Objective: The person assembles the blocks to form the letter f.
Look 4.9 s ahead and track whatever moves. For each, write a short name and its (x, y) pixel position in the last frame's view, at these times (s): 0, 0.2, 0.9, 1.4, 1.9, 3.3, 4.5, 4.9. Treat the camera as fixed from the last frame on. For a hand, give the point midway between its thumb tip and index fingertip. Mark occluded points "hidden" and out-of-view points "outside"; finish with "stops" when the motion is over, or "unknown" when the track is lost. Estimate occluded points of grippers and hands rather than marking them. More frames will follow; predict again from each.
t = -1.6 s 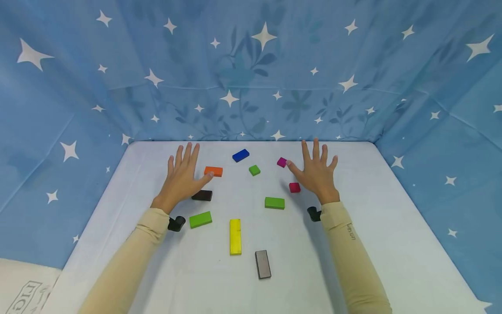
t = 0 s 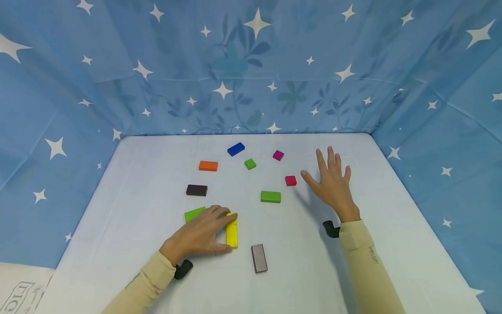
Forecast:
gray rectangular block: (259, 258) (259, 258) (259, 258) (259, 258) (259, 258) (242, 264) (236, 255) (236, 254)
left hand: (238, 233) (239, 230) (236, 223) (234, 227) (221, 222) unknown
right hand: (315, 162) (319, 166) (312, 192) (291, 225) (268, 252) (246, 267) (241, 260) (241, 260)

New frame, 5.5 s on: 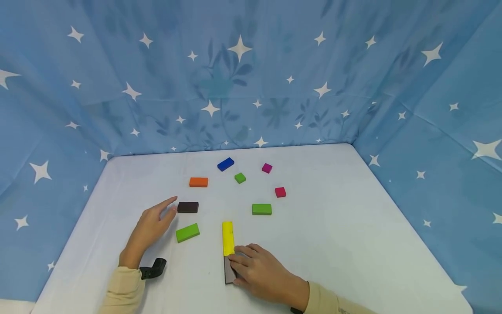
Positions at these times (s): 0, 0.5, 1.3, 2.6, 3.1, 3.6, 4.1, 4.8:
green rectangular block: (187, 233) (187, 233) (187, 233) (187, 230) (198, 220) (208, 212) (214, 213) (221, 210)
left hand: (179, 202) (180, 204) (181, 199) (192, 230) (202, 222) (216, 212) (218, 211) (225, 209)
right hand: (234, 275) (235, 276) (254, 237) (291, 190) (297, 189) (299, 187) (291, 186) (284, 187)

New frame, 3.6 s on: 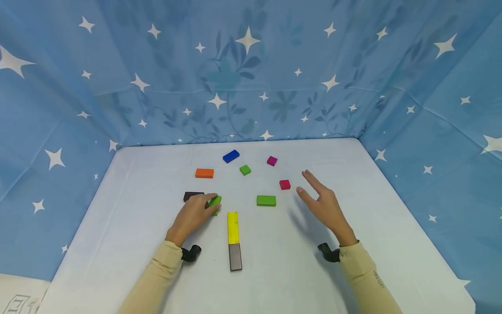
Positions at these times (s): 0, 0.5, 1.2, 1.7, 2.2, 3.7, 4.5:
green rectangular block: (214, 203) (220, 204) (227, 202) (231, 202) stops
left hand: (222, 203) (224, 203) (231, 201) (235, 201) (236, 202) (193, 193) (198, 198)
right hand: (304, 181) (296, 179) (289, 181) (289, 182) unknown

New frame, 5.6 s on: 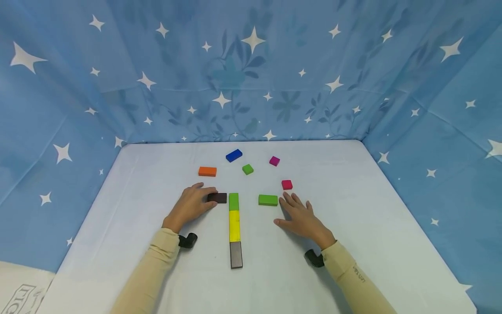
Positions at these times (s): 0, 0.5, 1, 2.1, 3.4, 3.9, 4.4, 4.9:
green rectangular block: (268, 200) (268, 200) (268, 200) (266, 198) (248, 197) stops
left hand: (219, 199) (221, 200) (222, 200) (202, 206) unknown
right hand: (282, 211) (282, 211) (282, 211) (274, 200) (255, 198) stops

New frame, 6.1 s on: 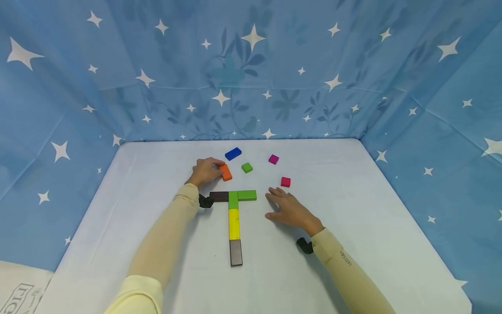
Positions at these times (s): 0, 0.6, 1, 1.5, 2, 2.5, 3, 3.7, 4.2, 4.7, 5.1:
orange block: (225, 172) (232, 179) (233, 182) stops
blue block: (233, 154) (233, 154) (233, 154) (233, 154) (233, 154) (233, 154) (233, 154) (235, 155) (233, 161) (237, 166) (239, 167)
left hand: (226, 168) (235, 174) (237, 178) (236, 180) (236, 179) (222, 157) (227, 150) (236, 155) (236, 161) (240, 166) (242, 166)

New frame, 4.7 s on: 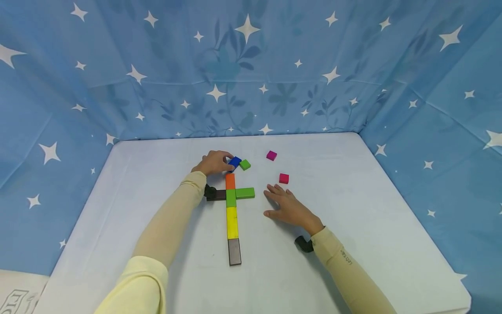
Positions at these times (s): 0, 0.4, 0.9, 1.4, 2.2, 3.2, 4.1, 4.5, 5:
left hand: (237, 163) (239, 164) (239, 165) (240, 165) (240, 166) (198, 181) (190, 196) stops

